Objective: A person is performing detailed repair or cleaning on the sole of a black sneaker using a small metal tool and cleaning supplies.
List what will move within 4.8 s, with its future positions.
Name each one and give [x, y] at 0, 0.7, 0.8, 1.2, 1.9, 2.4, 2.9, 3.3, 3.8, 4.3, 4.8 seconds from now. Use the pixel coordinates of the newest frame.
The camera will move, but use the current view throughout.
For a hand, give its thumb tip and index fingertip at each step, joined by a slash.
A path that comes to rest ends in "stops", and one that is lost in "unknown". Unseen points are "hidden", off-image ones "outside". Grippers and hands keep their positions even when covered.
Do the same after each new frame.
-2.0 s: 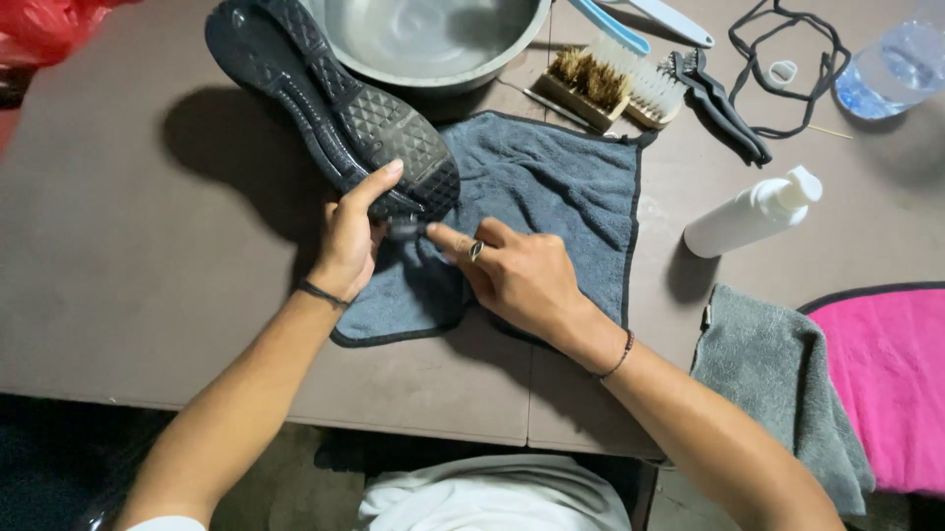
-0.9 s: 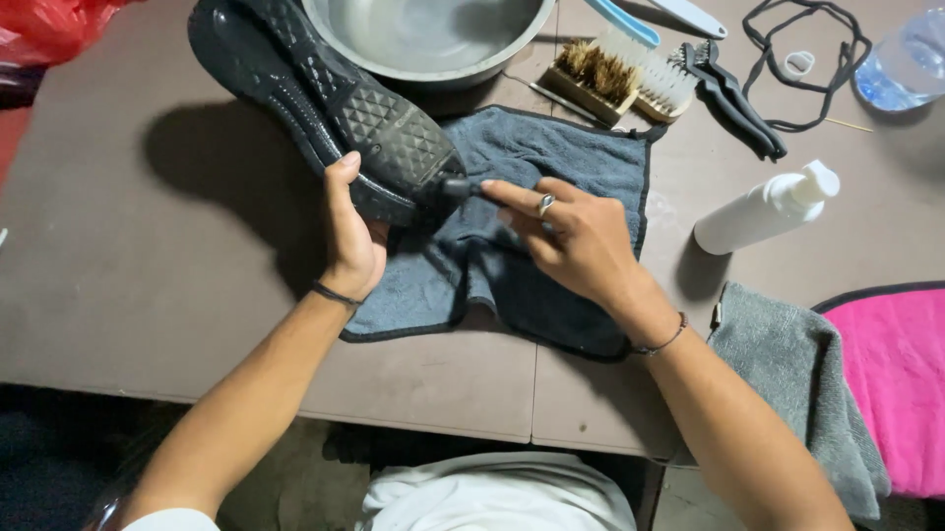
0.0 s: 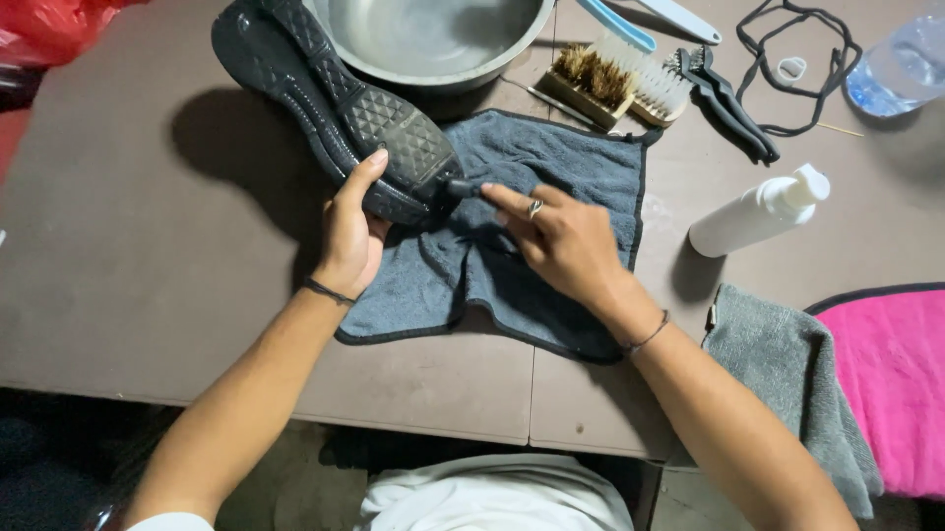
small black detailing brush: [499, 199] [505, 184] [506, 185] [521, 165] [556, 95] [501, 26] [504, 16] [507, 8] [487, 30] outside [512, 152]
right hand: [505, 218]/[485, 190] [507, 202]/[491, 171] [508, 200]/[496, 175] [519, 184]/[505, 158] [555, 124]/[561, 94] outside/[524, 21] unknown

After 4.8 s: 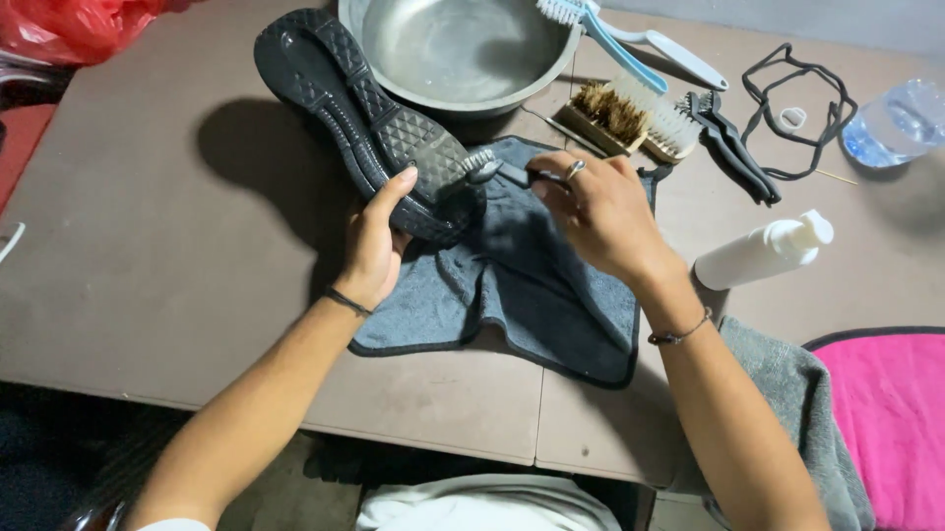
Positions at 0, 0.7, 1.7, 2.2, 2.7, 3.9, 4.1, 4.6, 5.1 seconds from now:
black sneaker: [368, 125] [359, 124] [358, 119] [364, 129] [370, 122] [378, 113] stops
small black detailing brush: [530, 177] [536, 187] [522, 208] [531, 186] [516, 212] [549, 200] [533, 217] [511, 231] [522, 222]
left hand: [423, 166]/[400, 157] [420, 171]/[389, 159] [430, 175]/[401, 161] [428, 171]/[398, 163] [444, 185]/[416, 164] [459, 203]/[435, 180] stops
right hand: [537, 185]/[532, 163] [508, 201]/[544, 201] [505, 211]/[539, 208] [503, 194]/[534, 186] [488, 212]/[515, 203] [518, 210]/[549, 208] [506, 217]/[537, 214] [490, 232]/[522, 227] [506, 217]/[535, 213]

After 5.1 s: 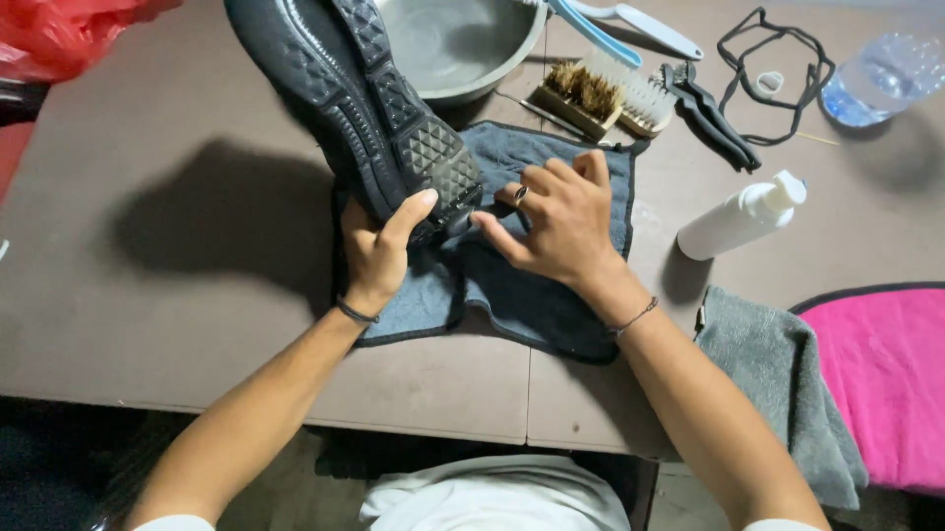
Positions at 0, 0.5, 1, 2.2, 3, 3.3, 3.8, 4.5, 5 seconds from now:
black sneaker: [357, 108] [356, 112] [350, 106] [346, 112] [358, 108] [350, 111] [328, 119] [331, 112] [343, 110]
small black detailing brush: [502, 209] [497, 218] [516, 195] [515, 186] [514, 195] [511, 186] [499, 187] [513, 35] [474, 36]
left hand: [434, 192]/[408, 170] [432, 192]/[405, 169] [433, 185]/[405, 163] [429, 188]/[398, 163] [427, 187]/[397, 158] [412, 182]/[393, 159] [409, 171]/[384, 156] [411, 164]/[381, 153] [422, 158]/[387, 147]
right hand: [485, 206]/[514, 199] [483, 209]/[514, 204] [485, 199]/[514, 196] [486, 196]/[516, 193] [496, 186]/[523, 183] [496, 187]/[521, 182] [484, 183]/[512, 180] [509, 58]/[517, 34] [483, 39]/[487, 37]

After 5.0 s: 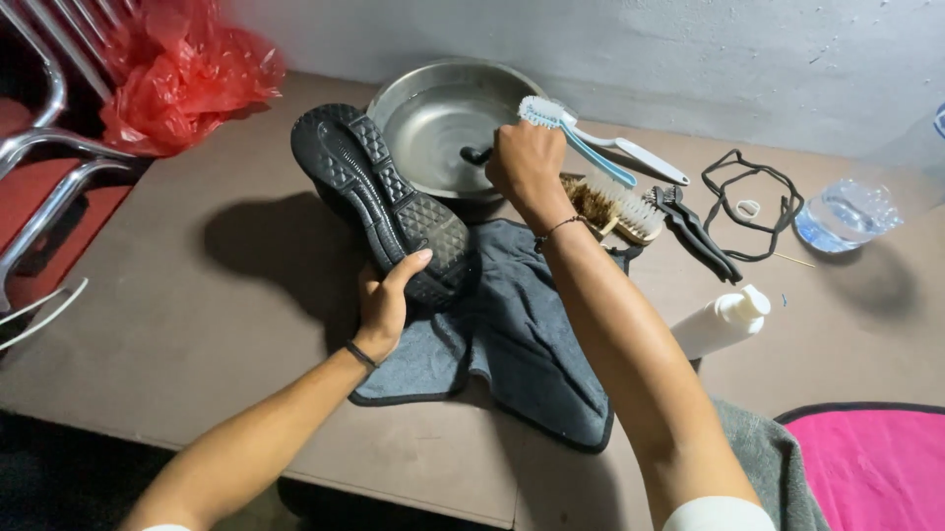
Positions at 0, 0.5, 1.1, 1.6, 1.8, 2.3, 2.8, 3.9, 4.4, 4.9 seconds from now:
black sneaker: [384, 204] [369, 194] [371, 190] [366, 184] [369, 183] [371, 202] [371, 197] [377, 205] stops
small black detailing brush: [496, 153] [521, 134] [504, 260] [498, 257] [483, 275] [531, 241] [520, 245] [492, 290] [494, 286] [486, 291]
left hand: [443, 246]/[415, 234] [428, 243]/[399, 228] [430, 255]/[405, 232] [432, 254]/[408, 237] [433, 256]/[410, 237] [432, 253]/[409, 240] [434, 253]/[406, 239] [412, 246]/[396, 238] stops
right hand: [504, 156]/[507, 155] [524, 154]/[527, 135] [486, 266]/[506, 258] [481, 265]/[499, 256] [473, 271]/[492, 263] [506, 250]/[522, 240] [502, 259]/[517, 248] [478, 282]/[471, 272] [474, 283]/[471, 273] [466, 292]/[467, 287]

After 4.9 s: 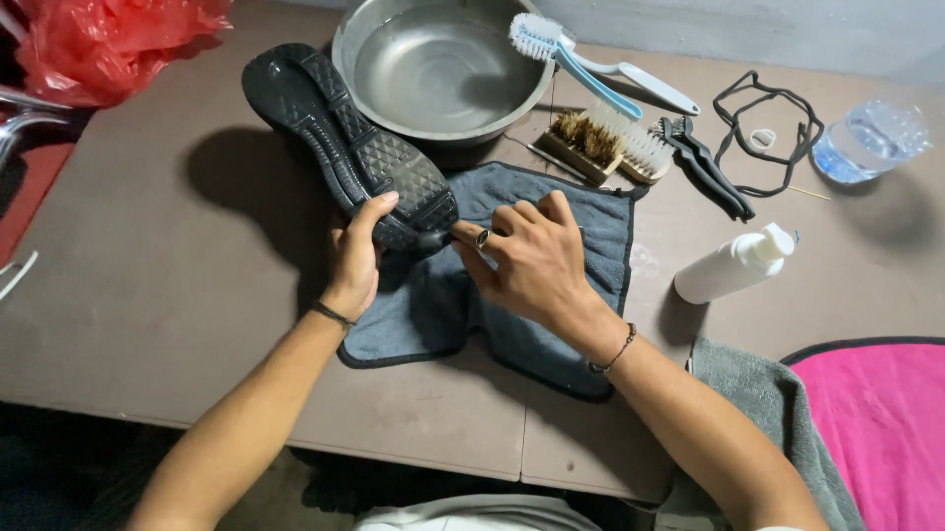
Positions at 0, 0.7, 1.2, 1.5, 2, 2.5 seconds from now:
black sneaker: [350, 148] [350, 147] [350, 149] [348, 148] [307, 130] [326, 127]
small black detailing brush: [481, 240] [465, 247] [485, 255] [470, 250] [462, 232] [465, 238]
right hand: [459, 242]/[460, 236] [459, 250]/[458, 250] [466, 255]/[469, 258] [465, 256]/[464, 252] [464, 239]/[446, 226] [468, 248]/[449, 239]

